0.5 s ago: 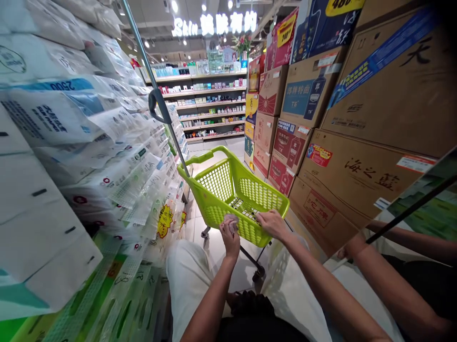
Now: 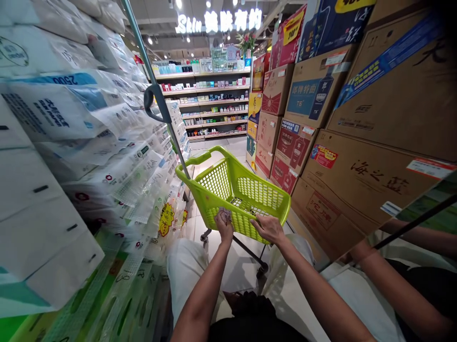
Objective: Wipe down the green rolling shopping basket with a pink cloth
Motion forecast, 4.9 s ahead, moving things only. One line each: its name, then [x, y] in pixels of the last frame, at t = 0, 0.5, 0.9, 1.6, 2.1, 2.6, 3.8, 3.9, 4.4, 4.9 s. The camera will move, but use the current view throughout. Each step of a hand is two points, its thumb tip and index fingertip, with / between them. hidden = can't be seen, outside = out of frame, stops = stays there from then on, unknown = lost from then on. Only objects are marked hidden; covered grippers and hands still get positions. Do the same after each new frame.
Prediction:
pink cloth: [224, 215] [201, 197] [194, 198] [215, 200] [194, 215] [205, 221] [213, 210] [212, 208] [225, 211] [237, 218]
left hand: [228, 215]/[226, 213] [205, 198]/[203, 196] [201, 202]/[199, 196] [216, 209]/[221, 202] [201, 215]/[196, 213] [211, 221]/[205, 217] [219, 214]/[213, 206] [219, 212]/[214, 205] [232, 218]/[228, 210] [243, 229]/[242, 218]
right hand: [252, 220]/[259, 223] [255, 220]/[262, 223] [258, 221]/[265, 223] [259, 223]/[267, 225] [260, 225]/[269, 225] [265, 223]/[274, 225] [267, 223]/[276, 224] [267, 223]/[276, 225] [268, 223]/[275, 224] [273, 220]/[275, 225]

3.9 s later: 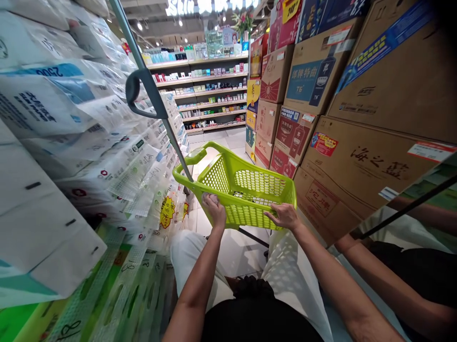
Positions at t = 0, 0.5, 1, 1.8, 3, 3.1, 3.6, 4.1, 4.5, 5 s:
green rolling shopping basket: [237, 188] [237, 187] [237, 188] [238, 188] [241, 188] [241, 187] [243, 187] [248, 190] [251, 189] [253, 189]
pink cloth: [211, 199] [223, 202] [236, 209] [221, 204] [193, 196] [193, 195] [195, 189] [195, 188] [199, 184] [223, 181]
left hand: [217, 203]/[213, 197] [231, 209]/[226, 201] [241, 219]/[240, 209] [224, 216]/[223, 204] [205, 203]/[192, 192] [206, 204]/[194, 192] [204, 197]/[198, 184] [204, 197]/[209, 187] [206, 188]/[209, 185] [219, 185]/[223, 180]
right hand: [264, 213]/[273, 214] [265, 212]/[273, 213] [270, 210]/[273, 214] [271, 211]/[273, 216] [251, 197]/[256, 202] [252, 197]/[257, 202] [255, 196]/[259, 201] [265, 192]/[267, 199] [251, 192]/[251, 199] [255, 194]/[253, 198]

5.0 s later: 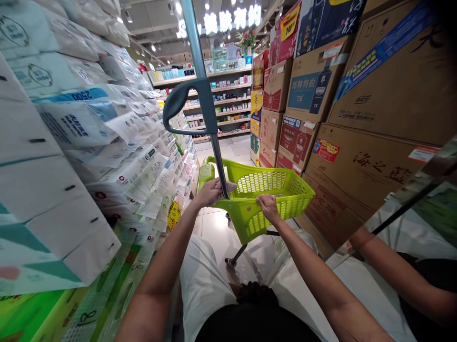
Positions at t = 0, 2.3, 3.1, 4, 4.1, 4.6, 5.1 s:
green rolling shopping basket: [257, 195] [246, 196] stops
pink cloth: [227, 186] hidden [213, 287] [217, 285] stops
black smartphone: hidden [126, 230] [215, 247] [224, 249] [225, 249] [229, 250] [230, 250]
left hand: [223, 190]/[227, 186] [189, 244]/[203, 241] [207, 250]/[215, 242] [211, 248]/[225, 245] [212, 249]/[226, 245] [216, 247]/[228, 246] [217, 247]/[229, 245]
right hand: [258, 199]/[257, 204] [125, 224]/[135, 224] [219, 231]/[217, 242] [227, 257]/[223, 242] [227, 242]/[227, 243] [224, 255]/[230, 234] [230, 256]/[230, 234]

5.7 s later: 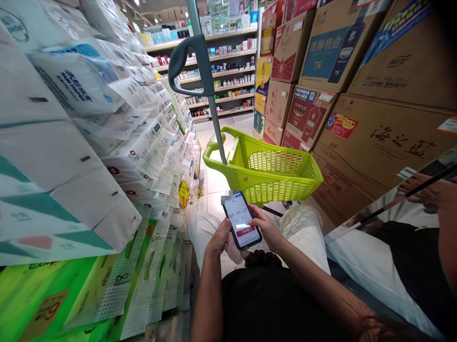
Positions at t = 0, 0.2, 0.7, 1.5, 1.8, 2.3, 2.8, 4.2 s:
pink cloth: [234, 251] [231, 249] [228, 248] [216, 244] [206, 238] [202, 236] [214, 224] [210, 175]
black smartphone: [241, 220] [237, 219] [233, 218] [204, 214] [158, 202] [135, 197] hidden hidden
left hand: [230, 219]/[238, 217] [225, 217]/[234, 216] [221, 217]/[231, 216] [190, 224]/[211, 213] [178, 222]/[194, 206] [186, 218]/[198, 212] [190, 213]/[201, 210] [234, 169]/[231, 178]
right hand: [249, 223]/[243, 206] [250, 216]/[245, 210] [245, 226]/[240, 221] [223, 216]/[222, 219] [175, 202]/[177, 202] [120, 192]/[120, 198] [230, 166]/[232, 160] [261, 175]/[262, 181]

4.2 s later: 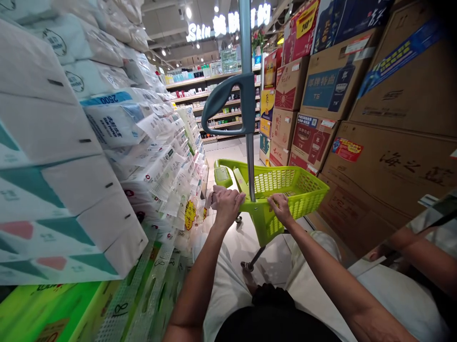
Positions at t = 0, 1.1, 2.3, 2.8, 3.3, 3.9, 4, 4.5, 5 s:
green rolling shopping basket: [271, 194] [260, 189] [251, 184] [251, 187] [245, 185] [244, 187] [244, 185] [249, 187] [251, 187]
pink cloth: [217, 197] [230, 198] [227, 180] [240, 183] [236, 189] [217, 193] [223, 189] [221, 196] [232, 199]
left hand: [240, 191]/[237, 200] [239, 204]/[233, 199] [239, 179]/[237, 180] [246, 184]/[244, 185] [267, 193]/[264, 192] [227, 188]/[228, 185] [233, 191]/[235, 187] [239, 187]/[234, 195] [242, 205]/[243, 203]
right hand: [267, 198]/[269, 204] [260, 206]/[254, 209] [272, 200]/[272, 208] [284, 199]/[277, 203] [285, 194]/[277, 198] [274, 189]/[271, 191] [267, 191]/[266, 195] [280, 183]/[277, 189] [285, 183]/[282, 188]

